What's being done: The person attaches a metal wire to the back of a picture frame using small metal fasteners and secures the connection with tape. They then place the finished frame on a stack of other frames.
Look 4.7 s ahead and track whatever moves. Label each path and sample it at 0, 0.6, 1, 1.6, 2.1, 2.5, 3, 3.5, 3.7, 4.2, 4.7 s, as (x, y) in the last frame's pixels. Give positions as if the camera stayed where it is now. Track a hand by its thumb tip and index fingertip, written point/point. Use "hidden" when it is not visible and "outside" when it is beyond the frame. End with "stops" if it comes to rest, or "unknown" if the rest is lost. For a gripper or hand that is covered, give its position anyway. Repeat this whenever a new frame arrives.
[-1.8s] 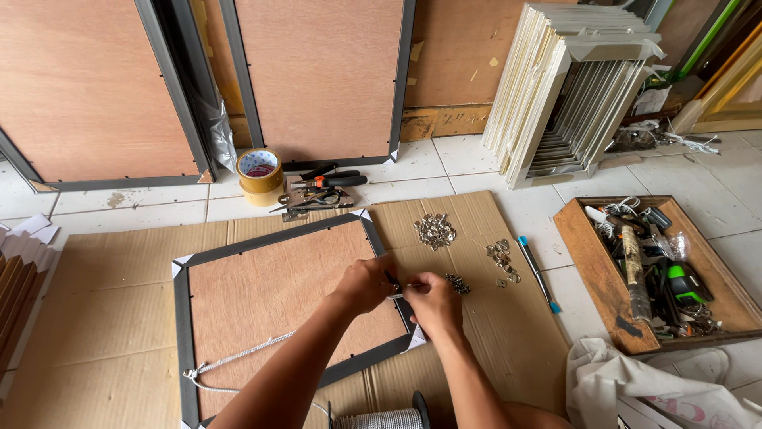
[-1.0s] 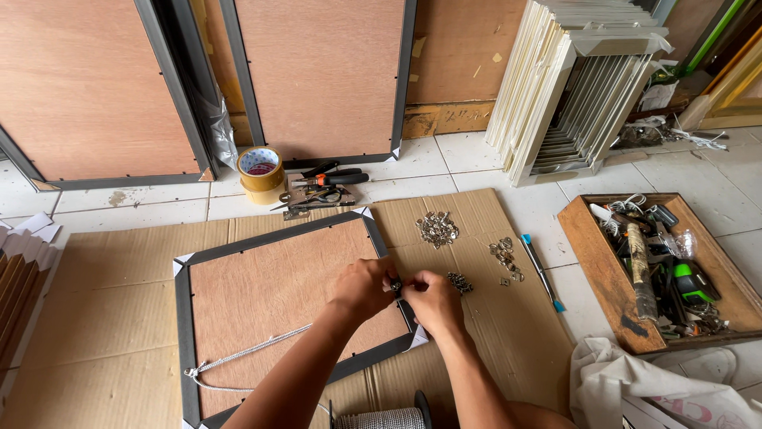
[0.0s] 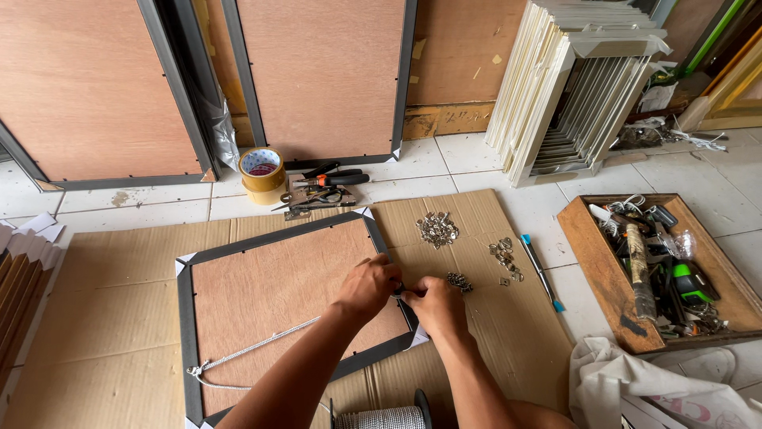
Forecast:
right hand: (404, 294)/(411, 292) (395, 293)/(393, 281) (408, 279)/(405, 277) (397, 289)/(402, 286) (401, 291)/(409, 280) (401, 292)/(409, 278) (405, 294)/(412, 285) (403, 293)/(413, 285) (404, 293)/(418, 284) (403, 291)/(398, 284) (409, 282)/(414, 284)

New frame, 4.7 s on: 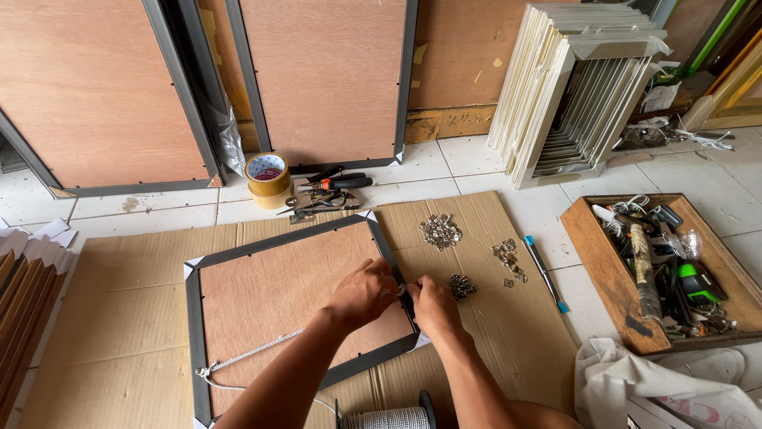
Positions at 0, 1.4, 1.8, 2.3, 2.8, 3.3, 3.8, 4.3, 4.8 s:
left hand: (393, 300)/(397, 296) (396, 297)/(393, 294) (396, 297)/(391, 292) (394, 296)/(391, 292) (398, 295)/(396, 289) (398, 293)/(397, 288) (398, 293)/(398, 289) (397, 284)/(401, 283) (399, 274)/(402, 276)
right hand: (411, 283)/(417, 285) (423, 295)/(417, 282) (410, 292)/(406, 282) (406, 290)/(401, 283) (414, 288)/(413, 282) (413, 284)/(419, 273) (414, 283)/(420, 265) (408, 285)/(402, 277) (412, 282)/(420, 287)

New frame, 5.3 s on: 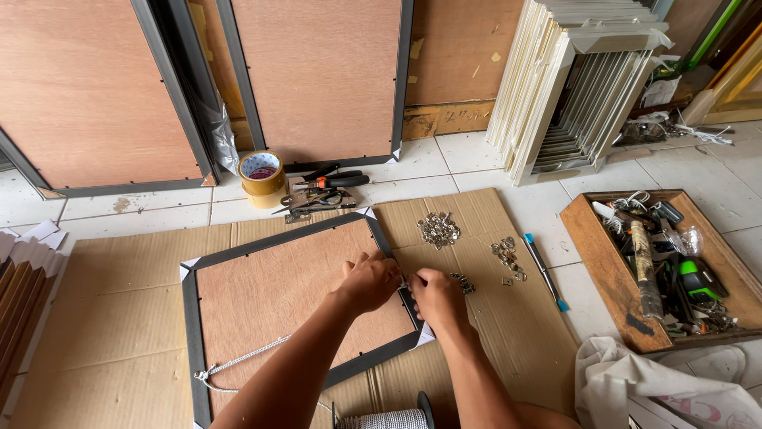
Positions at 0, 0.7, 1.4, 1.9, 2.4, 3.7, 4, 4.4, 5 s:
white braided cord: (287, 338) (296, 334) (294, 333) (301, 331) (301, 330) (274, 343) (290, 335) (306, 331) (304, 331)
right hand: (412, 279)/(408, 290) (416, 293)/(413, 294) (409, 285)/(403, 291) (403, 284)/(406, 286) (409, 284)/(410, 282) (401, 284)/(402, 282) (401, 283)/(403, 281) (406, 280)/(407, 273) (413, 275)/(418, 277)

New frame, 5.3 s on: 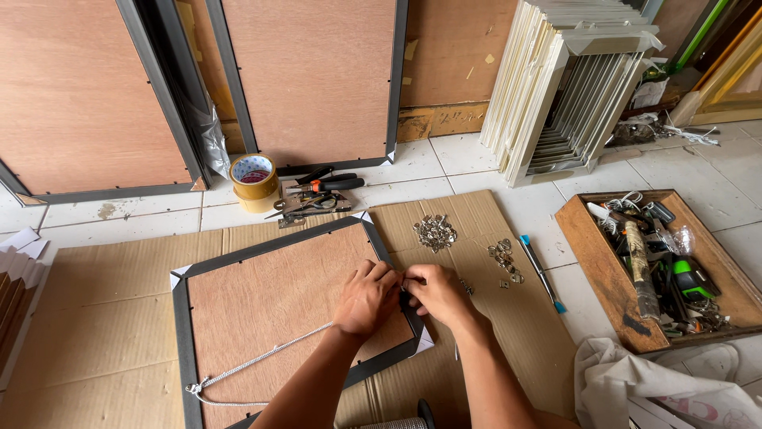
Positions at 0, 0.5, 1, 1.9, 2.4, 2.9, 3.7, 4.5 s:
left hand: (393, 291)/(394, 287) (393, 290)/(397, 282) (398, 293)/(399, 289) (401, 292)/(401, 288) (399, 289)/(396, 285) (395, 279)/(394, 282) (400, 277)/(400, 283) (392, 294)/(390, 278)
right hand: (406, 284)/(402, 278) (403, 284)/(403, 289) (406, 286)/(406, 280) (405, 283)/(399, 271) (405, 267)/(410, 250) (400, 284)/(398, 277) (401, 285)/(400, 279) (391, 280)/(392, 272)

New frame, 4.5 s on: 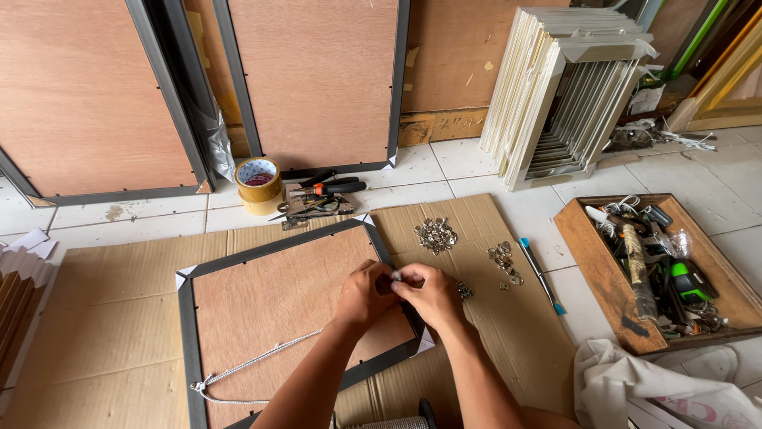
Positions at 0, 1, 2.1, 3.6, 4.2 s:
white braided cord: (301, 337) (304, 339) (303, 336) (268, 407) (268, 407)
spool of white cord: (389, 424) (389, 424) (389, 424) (389, 424) (423, 365)
left hand: (394, 296)/(392, 280) (409, 291)/(406, 287) (396, 281)/(394, 278) (369, 371)/(357, 334) outside
right hand: (393, 282)/(394, 274) (410, 281)/(407, 281) (393, 280)/(390, 274) (429, 301)/(407, 281) (465, 331)/(448, 329)

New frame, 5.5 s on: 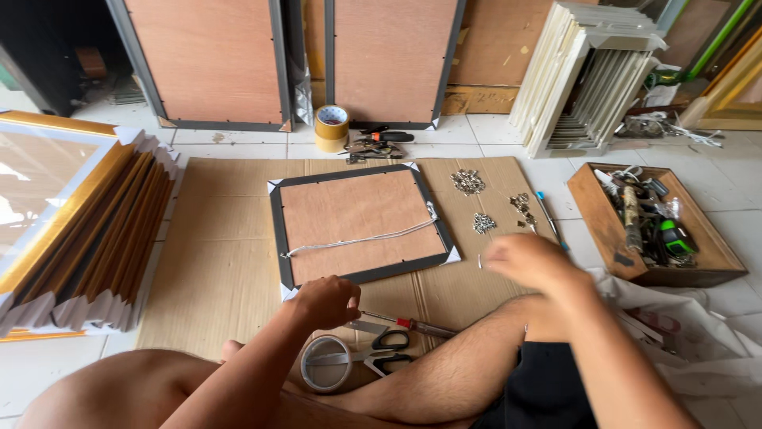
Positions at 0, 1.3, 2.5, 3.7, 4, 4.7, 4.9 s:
thin roll of brown tape: (326, 363) (356, 265) (355, 266) (340, 280) stops
flat metal cutter blade: (367, 327) (367, 327) (367, 327) (350, 326) (357, 329) (381, 248) (376, 254)
red-collared screwdriver: (408, 323) (408, 323) (408, 323) (421, 305) (424, 301) hidden hidden
left hand: (354, 315)/(353, 309) (358, 254)/(369, 263) (370, 258)/(360, 275) (348, 264)/(358, 255) (350, 270)/(362, 255) (349, 265)/(356, 248) (348, 264)/(357, 246)
right hand: (488, 263)/(489, 260) (363, 268)/(366, 252) (372, 257)/(370, 255) (361, 331)/(358, 332) (362, 340)/(361, 313) (377, 258)/(382, 255) (374, 264)/(380, 258)

